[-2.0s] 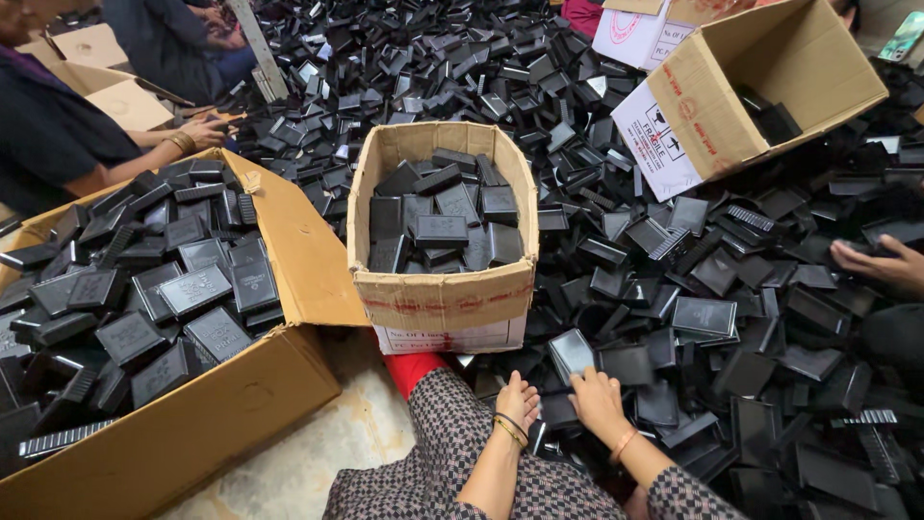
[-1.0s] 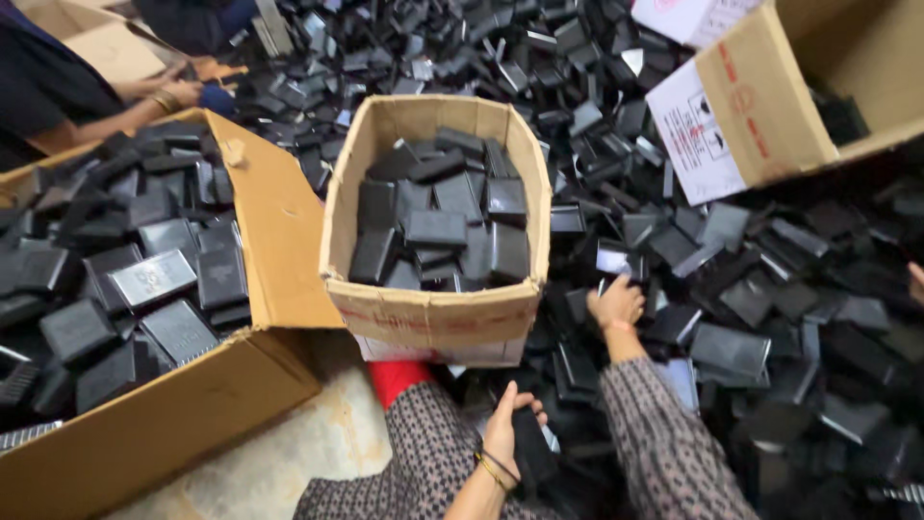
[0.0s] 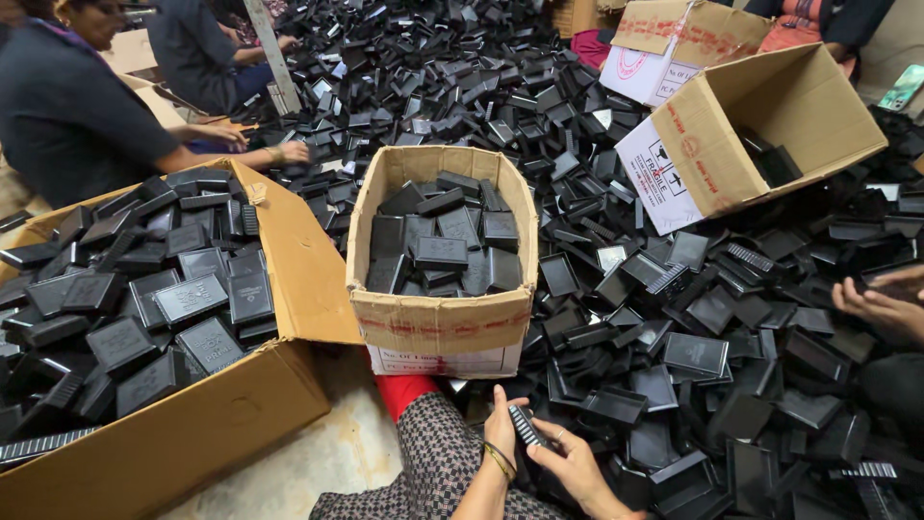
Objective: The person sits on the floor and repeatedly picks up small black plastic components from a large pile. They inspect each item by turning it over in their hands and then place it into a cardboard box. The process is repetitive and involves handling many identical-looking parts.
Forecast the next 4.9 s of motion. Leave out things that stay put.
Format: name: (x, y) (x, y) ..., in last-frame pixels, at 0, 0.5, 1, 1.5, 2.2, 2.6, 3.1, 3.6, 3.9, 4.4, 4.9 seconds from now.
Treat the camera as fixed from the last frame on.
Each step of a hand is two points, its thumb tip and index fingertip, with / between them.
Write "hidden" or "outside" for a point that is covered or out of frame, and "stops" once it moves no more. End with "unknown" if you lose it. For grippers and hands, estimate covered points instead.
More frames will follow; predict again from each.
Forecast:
black plastic case half: (521, 428) (511, 442) (559, 363) (493, 191) stops
ribbed black plastic case half: (530, 428) (518, 442) (561, 359) hidden hidden hidden hidden hidden hidden hidden hidden
black plastic case half: hidden hidden hidden hidden (564, 405) (504, 427) (522, 434) (538, 442) (537, 432) (531, 431) (539, 435)
ribbed black plastic case half: hidden hidden hidden hidden hidden hidden hidden (582, 342) (546, 430) (539, 429) (546, 432)
left hand: (495, 382)/(529, 397) (456, 390)/(498, 407) (458, 387)/(501, 398) (482, 393)/(514, 408) (551, 405)/(548, 402) (498, 375)/(505, 381) (506, 378)/(512, 383) (503, 391)/(531, 397) (506, 388)/(535, 402) (497, 387)/(529, 390) (507, 374)/(535, 391)
right hand: (525, 449)/(524, 420) (513, 473)/(519, 428) (567, 388)/(581, 369) (554, 351)/(571, 354) (572, 394)/(569, 387) (559, 396)/(556, 400) (531, 354)/(543, 325) (572, 376)/(581, 339) (537, 436)/(539, 408) (530, 445)/(530, 414) (528, 446)/(526, 406)

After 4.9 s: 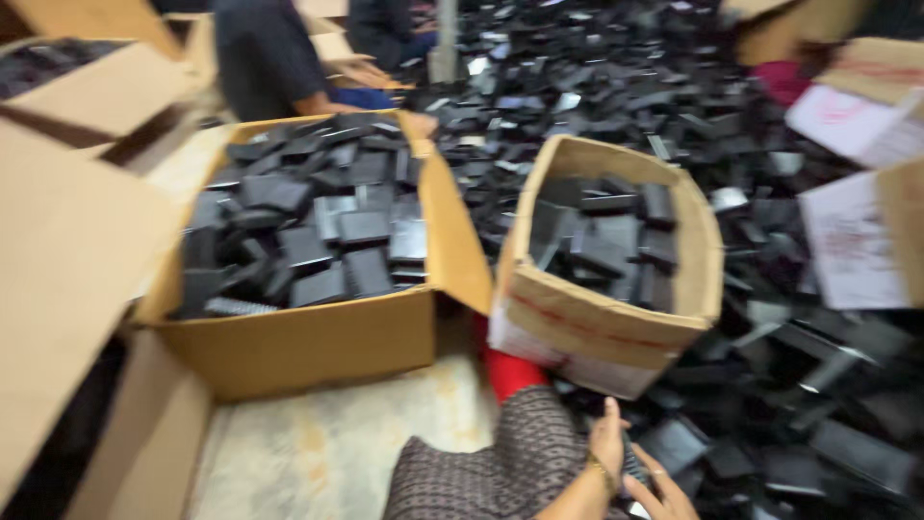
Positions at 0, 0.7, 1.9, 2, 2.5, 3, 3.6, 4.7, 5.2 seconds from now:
black plastic case half: (632, 465) (663, 481) (664, 266) stops
ribbed black plastic case half: (637, 465) (667, 481) hidden hidden hidden hidden hidden hidden hidden
black plastic case half: hidden hidden (676, 454) (656, 490) (584, 471) (584, 472) (593, 468) (619, 468) (620, 466)
black plastic case lid: hidden hidden hidden hidden hidden (674, 460) (675, 462) (631, 470) (626, 465)
left hand: (610, 392)/(630, 420) (651, 410)/(637, 443) (582, 412)/(596, 437) (643, 434)/(660, 461) (587, 430)/(583, 424) (592, 403)/(593, 423) (566, 398)/(597, 422) (580, 405)/(619, 416) (626, 440)/(623, 421)
right hand: (616, 471)/(621, 431) (674, 478)/(684, 461) (692, 436)/(692, 431) (683, 447)/(681, 440) (677, 400)/(676, 381) (667, 507)/(688, 463) (635, 501)/(652, 475) (636, 480)/(646, 453) (639, 478)/(631, 464)

